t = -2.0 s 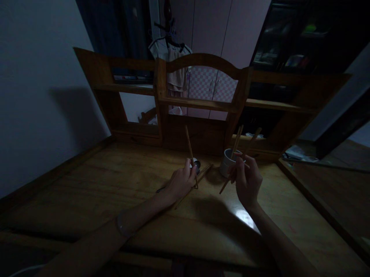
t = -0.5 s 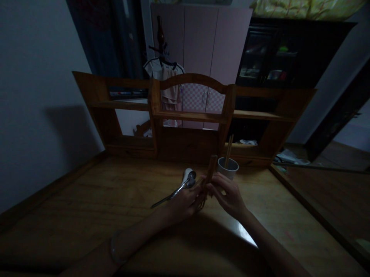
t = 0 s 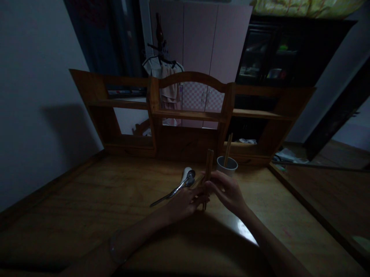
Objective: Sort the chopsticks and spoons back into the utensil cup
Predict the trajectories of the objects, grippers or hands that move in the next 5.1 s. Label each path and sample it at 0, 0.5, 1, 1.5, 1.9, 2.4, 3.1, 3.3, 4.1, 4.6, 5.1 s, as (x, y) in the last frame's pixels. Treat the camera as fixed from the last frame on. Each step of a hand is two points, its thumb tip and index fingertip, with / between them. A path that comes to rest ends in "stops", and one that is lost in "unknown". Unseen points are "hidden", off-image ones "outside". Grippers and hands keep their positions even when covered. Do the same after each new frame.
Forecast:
light wooden chopsticks: (208, 178) (210, 180) (215, 178) (219, 171) (219, 172) (219, 172) (219, 172) (219, 172) (219, 172) (219, 173) (212, 174)
light wooden chopstick: hidden hidden hidden (191, 191) (192, 180) (191, 181) (190, 192) (190, 192) (189, 183) (191, 188) (210, 174)
left hand: (208, 198)/(211, 196) (208, 203)/(212, 203) (192, 188)/(188, 188) (190, 191)/(188, 190) (195, 181)/(195, 184) (194, 181)/(197, 178) (194, 195)/(189, 192) (192, 193)/(189, 192) (193, 175)/(196, 180) (195, 184)/(195, 181) (210, 203)/(211, 194)
right hand: (209, 184)/(205, 177) (210, 186)/(208, 185) (215, 179)/(214, 178) (220, 172)/(219, 173) (219, 172)/(219, 174) (220, 172)/(219, 174) (219, 172)/(219, 174) (219, 173)/(219, 173) (219, 173)/(218, 174) (219, 173)/(218, 174) (209, 183)/(207, 182)

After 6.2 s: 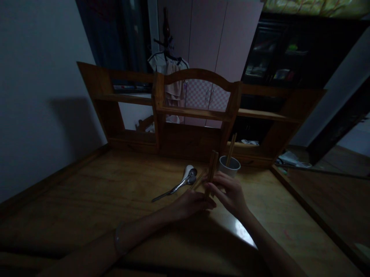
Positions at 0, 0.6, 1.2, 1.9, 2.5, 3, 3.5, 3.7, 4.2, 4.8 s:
light wooden chopsticks: (211, 176) (211, 180) (267, 144) (242, 150) stops
pair of dark wooden chopsticks: (195, 188) (195, 188) (195, 188) (195, 188) (195, 188) (195, 188) (195, 188) (195, 188) (193, 189) (210, 180)
left hand: (212, 206)/(216, 207) (210, 204)/(214, 206) (206, 198)/(203, 206) (206, 204)/(202, 209) (206, 204)/(201, 210) (204, 194)/(201, 199) (196, 191)/(192, 186) (195, 192)/(192, 188) (195, 188)/(193, 186) (206, 194)/(206, 188)
right hand: (209, 186)/(207, 185) (210, 191)/(207, 186) (264, 144)/(260, 145) (239, 150)/(239, 155) (237, 154)/(237, 158) (259, 146)/(274, 138) (212, 183)/(217, 194) (213, 183)/(217, 193) (208, 186)/(209, 195) (212, 182)/(212, 186)

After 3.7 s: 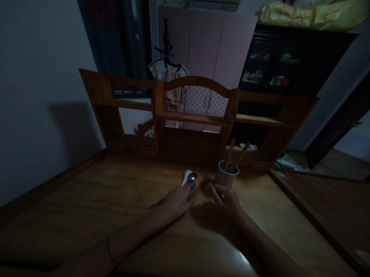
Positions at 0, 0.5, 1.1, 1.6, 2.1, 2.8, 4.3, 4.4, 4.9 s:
pair of dark wooden chopsticks: (195, 194) (192, 194) (209, 186) (216, 184) stops
left hand: (194, 198)/(191, 194) (194, 194)/(192, 191) (205, 200)/(204, 194) (206, 204)/(206, 203) (206, 209)/(208, 207) stops
right hand: (211, 189)/(216, 199) (207, 192)/(208, 201) (211, 188)/(211, 192) (216, 189)/(213, 188) (213, 190)/(209, 183) (213, 190)/(209, 186) (213, 192)/(210, 190) stops

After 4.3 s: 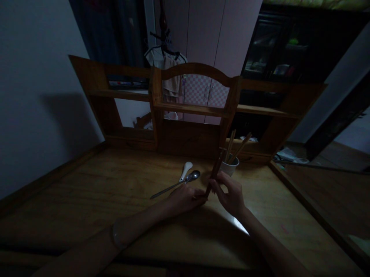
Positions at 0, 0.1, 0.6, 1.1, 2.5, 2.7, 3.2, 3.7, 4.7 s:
pair of dark wooden chopsticks: (214, 174) (214, 174) (214, 174) (214, 174) (215, 173) (215, 173) (215, 173) (217, 172) (277, 142)
right hand: (213, 182)/(210, 181) (213, 183)/(210, 181) (213, 183)/(210, 180) (212, 183)/(211, 181) (213, 182)/(211, 181) (212, 182)/(211, 180) (212, 182)/(210, 181) (215, 179)/(214, 179) (269, 144)/(268, 151)

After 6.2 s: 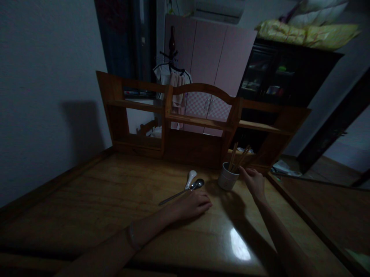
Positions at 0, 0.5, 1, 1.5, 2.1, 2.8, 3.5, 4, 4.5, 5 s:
long metal spoon: (183, 192) (183, 192) (183, 192) (185, 193) (192, 191) stops
left hand: (210, 206)/(211, 209) (208, 196)/(207, 199) (195, 188)/(193, 185) (195, 191)/(193, 191) (203, 190)/(201, 191) (205, 193)/(203, 194) stops
right hand: (241, 167)/(241, 173) (279, 166)/(282, 155) (207, 194)/(211, 203) (209, 191)/(210, 200) (213, 184)/(213, 188) (212, 185)/(215, 184) (213, 184)/(216, 186) (211, 185)/(213, 187) stops

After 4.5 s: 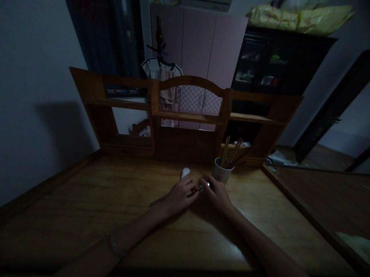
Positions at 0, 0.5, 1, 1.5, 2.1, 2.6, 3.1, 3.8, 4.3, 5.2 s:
right hand: (203, 182)/(205, 186) (203, 182)/(205, 186) (204, 182)/(205, 185) (202, 183)/(204, 184) (203, 183)/(203, 184) (203, 183)/(203, 185) (204, 181)/(205, 186) (204, 181)/(204, 186) (211, 176)/(211, 188) (207, 178)/(209, 185)

